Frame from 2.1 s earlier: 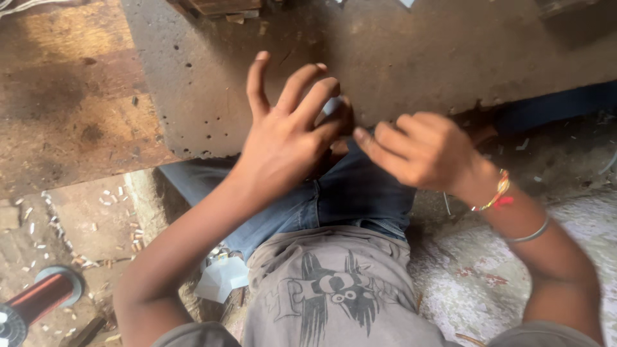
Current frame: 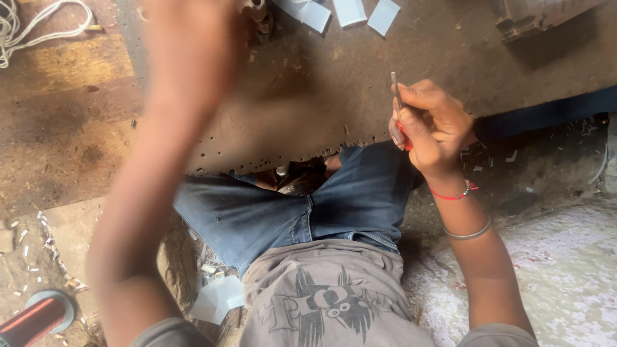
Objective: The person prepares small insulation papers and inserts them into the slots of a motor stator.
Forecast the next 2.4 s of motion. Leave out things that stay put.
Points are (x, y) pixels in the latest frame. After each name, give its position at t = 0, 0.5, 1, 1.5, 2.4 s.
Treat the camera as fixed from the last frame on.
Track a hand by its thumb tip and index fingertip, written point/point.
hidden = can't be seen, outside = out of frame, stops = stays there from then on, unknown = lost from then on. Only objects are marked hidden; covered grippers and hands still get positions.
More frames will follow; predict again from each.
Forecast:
small red-handled screwdriver: (398, 111) (408, 114) (332, 124) (330, 130) (327, 117)
small pale blue insulation paper: (384, 16) (348, 97) (315, 111) (306, 111) (305, 112)
left hand: outside (339, 143)/(340, 101) (322, 155)/(319, 122) (324, 152)/(319, 111) (322, 154)/(316, 121)
right hand: (402, 108)/(396, 93) (411, 115)/(406, 96) (372, 140)/(339, 121) (368, 140)/(343, 131) (363, 135)/(334, 113)

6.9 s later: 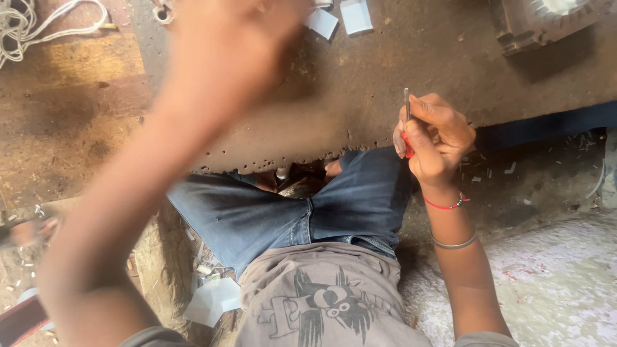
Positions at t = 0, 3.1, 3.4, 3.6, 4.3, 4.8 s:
small red-handled screwdriver: (407, 123) (410, 125) (409, 126) (409, 127) (343, 121) (342, 130)
small pale blue insulation paper: (356, 16) (356, 16) (356, 16) (357, 13) (322, 127) (323, 118)
right hand: (410, 121)/(411, 102) (413, 124)/(414, 106) (411, 125)/(414, 109) (411, 128)/(413, 110) (376, 139)/(351, 120) (358, 134)/(352, 126)

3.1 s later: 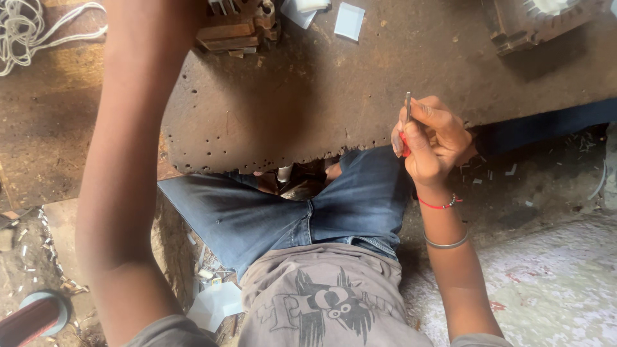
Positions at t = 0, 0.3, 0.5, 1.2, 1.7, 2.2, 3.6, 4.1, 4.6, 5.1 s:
small red-handled screwdriver: (407, 123) (405, 125) (405, 125) (341, 120) (340, 129) hidden (326, 152) (383, 122) stops
small pale blue insulation paper: (349, 21) (349, 21) (354, 14) (320, 126) (321, 117) (310, 124) (308, 126) hidden hidden hidden
small pale blue insulation paper: (311, 4) (311, 4) (311, 4) (311, 4) (311, 4) (311, 4) (311, 4) (311, 4) (311, 4) (315, 78)
right hand: (410, 122)/(410, 105) (408, 124)/(410, 108) (408, 126)/(409, 109) (373, 138)/(349, 119) (356, 133)/(349, 126) (370, 176)/(347, 168) (367, 153)/(339, 149) (387, 118)/(377, 108) (386, 118)/(378, 107) (390, 119)/(382, 108)

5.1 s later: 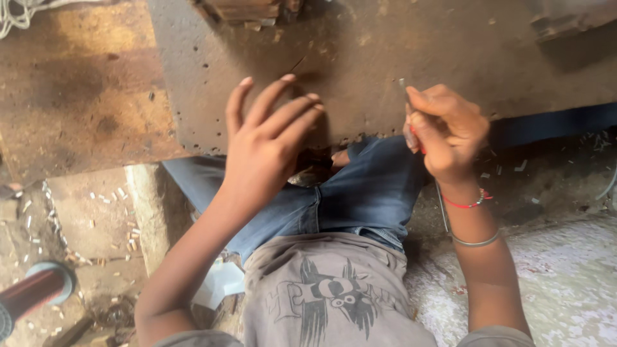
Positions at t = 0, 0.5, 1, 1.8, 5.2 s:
small red-handled screwdriver: (410, 111) (354, 109) (351, 113) (357, 114) (420, 109)
small pale blue insulation paper: (292, 119) (335, 117) (334, 112) (324, 109) hidden
left hand: (298, 132)/(315, 107) (345, 155)/(345, 123) (330, 144)/(338, 116) (314, 138)/(329, 109) unknown
right hand: (415, 111)/(409, 98) (386, 130)/(365, 108) (383, 128)/(363, 113) (400, 135)/(371, 113) (421, 108)/(419, 91)

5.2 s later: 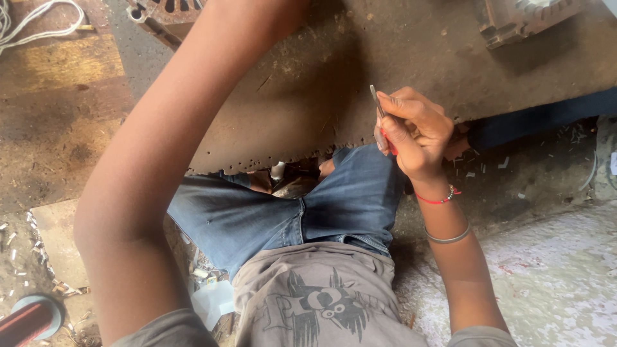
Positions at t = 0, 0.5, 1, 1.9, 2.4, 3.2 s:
small red-handled screwdriver: (382, 118) (382, 117) (383, 119) (346, 130) (327, 135) hidden
small pale blue insulation paper: hidden hidden hidden (307, 119) (310, 126) (290, 121)
right hand: (384, 116)/(378, 101) (384, 116)/(379, 100) (388, 118)/(383, 103) (374, 124)/(361, 108) (369, 147)/(335, 130) (378, 152)/(346, 137)

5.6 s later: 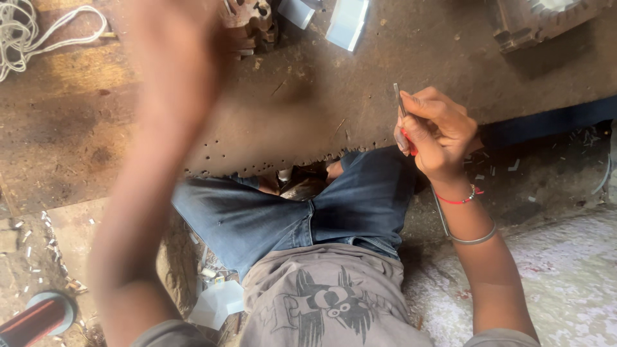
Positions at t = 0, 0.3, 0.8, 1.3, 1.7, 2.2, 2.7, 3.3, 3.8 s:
small red-handled screwdriver: (403, 116) (400, 119) (339, 123) (337, 140) (342, 135) (349, 128) (332, 124) (326, 147) (387, 116)
small pale blue insulation paper: (343, 33) (340, 40) (321, 121) (315, 119) (311, 117) (304, 115) (314, 132) (306, 133) hidden
left hand: (201, 15)/outside (327, 95)/(337, 49) (334, 159)/(332, 124) (333, 158)/(325, 121) (302, 141)/(313, 119) (303, 144)/(306, 122) (323, 163)/(320, 131) (312, 162)/(317, 132) (172, 10)/(193, 20)
right hand: (405, 114)/(400, 100) (401, 117)/(397, 102) (376, 139)/(347, 121) (363, 146)/(351, 139) (382, 168)/(357, 160) (385, 145)/(359, 127) (368, 144)/(339, 122) (356, 152)/(340, 144) (393, 116)/(383, 103)

